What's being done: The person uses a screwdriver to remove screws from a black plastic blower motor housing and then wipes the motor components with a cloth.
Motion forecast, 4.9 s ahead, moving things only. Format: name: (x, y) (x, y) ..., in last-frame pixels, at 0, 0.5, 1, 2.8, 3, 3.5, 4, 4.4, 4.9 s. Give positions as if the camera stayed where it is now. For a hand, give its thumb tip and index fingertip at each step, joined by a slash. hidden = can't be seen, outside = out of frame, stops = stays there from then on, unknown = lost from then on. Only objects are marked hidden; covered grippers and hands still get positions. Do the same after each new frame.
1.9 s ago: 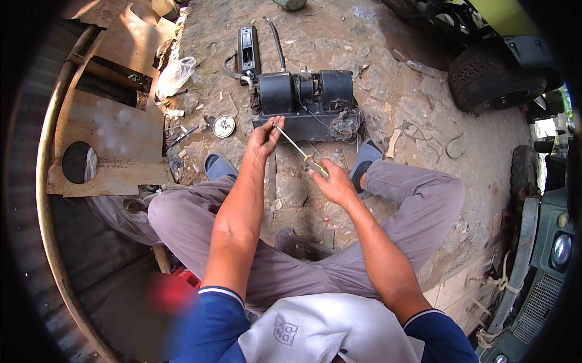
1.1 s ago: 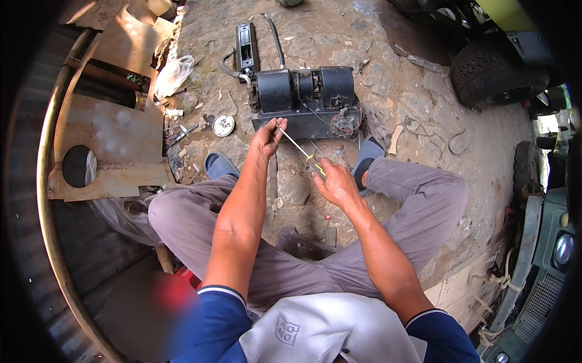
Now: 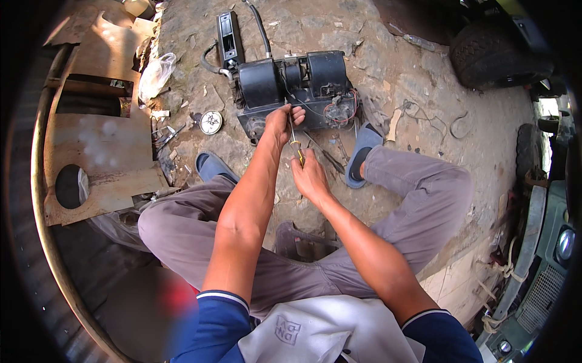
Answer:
yellow and grey screwdriver: (295, 142) (291, 124) (288, 121) (289, 118) (288, 118) (286, 115) (285, 113) stops
left hand: (286, 104)/(294, 106) (269, 103)/(271, 105) (249, 75)/(233, 69) (264, 92)/(254, 64) (265, 92)/(255, 64) (263, 89)/(253, 70) (281, 109)/(289, 114) (284, 103)/(291, 109) (285, 103)/(292, 105)
right hand: (295, 158)/(303, 155) (290, 135)/(297, 137) (287, 132)/(295, 134) (293, 119)/(286, 125) (291, 117)/(287, 121) (287, 114)/(283, 118) (288, 110)/(284, 115) (282, 123)/(298, 126) (278, 128)/(299, 117)

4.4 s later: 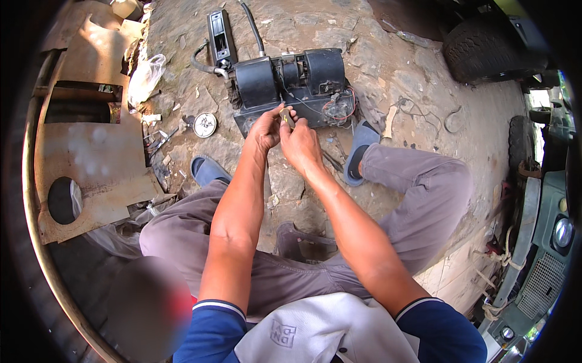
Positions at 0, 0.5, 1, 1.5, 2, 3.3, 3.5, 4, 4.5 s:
right hand: (282, 125)/(297, 127) (278, 129)/(299, 118) (286, 125)/(302, 123) (276, 127)/(295, 120) (282, 119)/(283, 130) (287, 121)/(291, 122) (281, 121)/(287, 124) (284, 127)/(292, 131) (289, 122)/(286, 128)

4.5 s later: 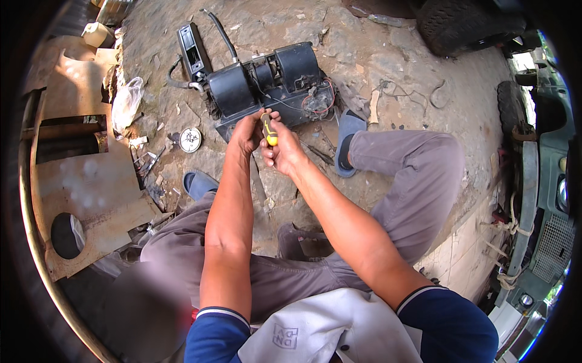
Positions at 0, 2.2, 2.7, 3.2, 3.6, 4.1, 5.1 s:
left hand: (262, 108)/(270, 110) (262, 108)/(272, 110) (253, 103)/(258, 111) (230, 107)/(226, 68) stops
right hand: (270, 123)/(269, 130) (265, 122)/(268, 127) (266, 135)/(278, 128) (266, 123)/(264, 132) (265, 123)/(264, 131) (268, 125)/(267, 133) (262, 129)/(260, 136)

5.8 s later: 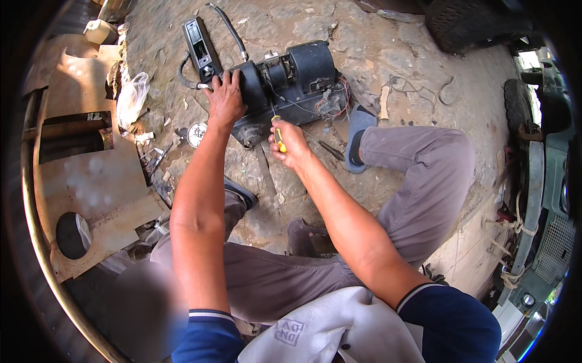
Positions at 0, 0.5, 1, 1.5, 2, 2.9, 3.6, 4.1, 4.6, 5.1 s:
yellow and grey screwdriver: (275, 118) (276, 117) (311, 154) (338, 153) (335, 130) (298, 102) (299, 93) (302, 94) (294, 94) (293, 92)
left hand: (239, 108)/(235, 71) (239, 106)/(234, 70) (240, 119)/(233, 87) (262, 184)/(249, 164) (249, 184)/(233, 156) (253, 100)/(239, 63) (244, 98)/(234, 63) unknown
right hand: (271, 126)/(272, 132) (279, 120)/(274, 129) (317, 160)/(326, 152) (342, 160)/(346, 151) (343, 139)/(344, 125) (300, 112)/(307, 105) (304, 100)/(306, 97) (303, 105)/(305, 102) (303, 100)/(304, 100) (300, 102)/(301, 100)

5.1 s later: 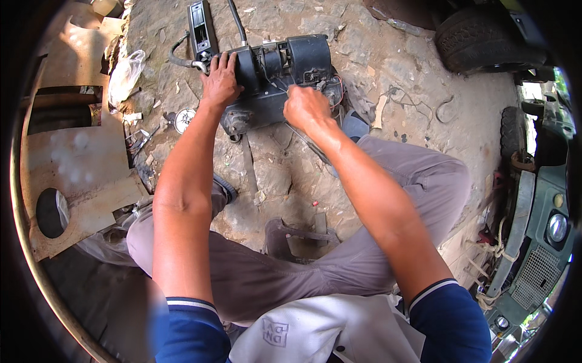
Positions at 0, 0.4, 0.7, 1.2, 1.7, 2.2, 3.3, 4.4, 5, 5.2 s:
yellow and grey screwdriver: (290, 88) (294, 93) (288, 90) (289, 87) (298, 77) (297, 65) (289, 119) (276, 116) (280, 114) (296, 116)
black plastic blower motor housing: (277, 84) (277, 84) (277, 84) (276, 79) (268, 72) (273, 78) (279, 93) (280, 88) stops
left hand: (239, 88)/(234, 53) (240, 88)/(234, 54) (239, 86)/(234, 52) (240, 94)/(235, 63) (243, 62)/(232, 53) (255, 38)/(237, 50) (267, 62)/(243, 57) (264, 64)/(243, 58) stops
right hand: (296, 99)/(297, 97) (297, 103)/(298, 99) (291, 96)/(292, 94) (287, 100)/(290, 97) (304, 85)/(306, 82) (306, 71)/(308, 70) (290, 128)/(296, 119) (278, 119)/(279, 123) (282, 121)/(286, 115) (299, 125)/(303, 115)

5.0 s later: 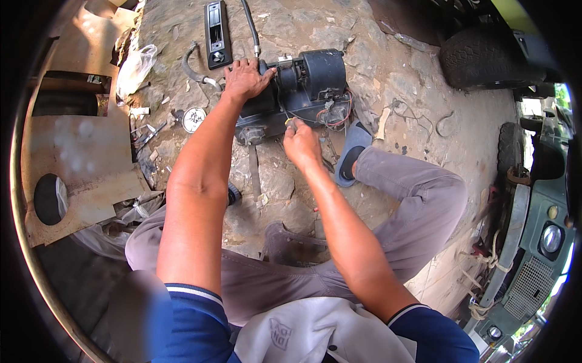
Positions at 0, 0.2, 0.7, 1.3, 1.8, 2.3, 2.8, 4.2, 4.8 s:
yellow and grey screwdriver: (289, 121) (305, 124) (305, 116) (311, 117) (312, 103) (309, 116) (303, 115) stops
right hand: (291, 127)/(294, 122) (307, 133)/(310, 123) (308, 120)/(308, 118) (313, 125)/(312, 121) (314, 112)/(312, 112) (309, 127)/(311, 125) (304, 123)/(306, 120) (308, 120)/(308, 116) (307, 118)/(307, 115)

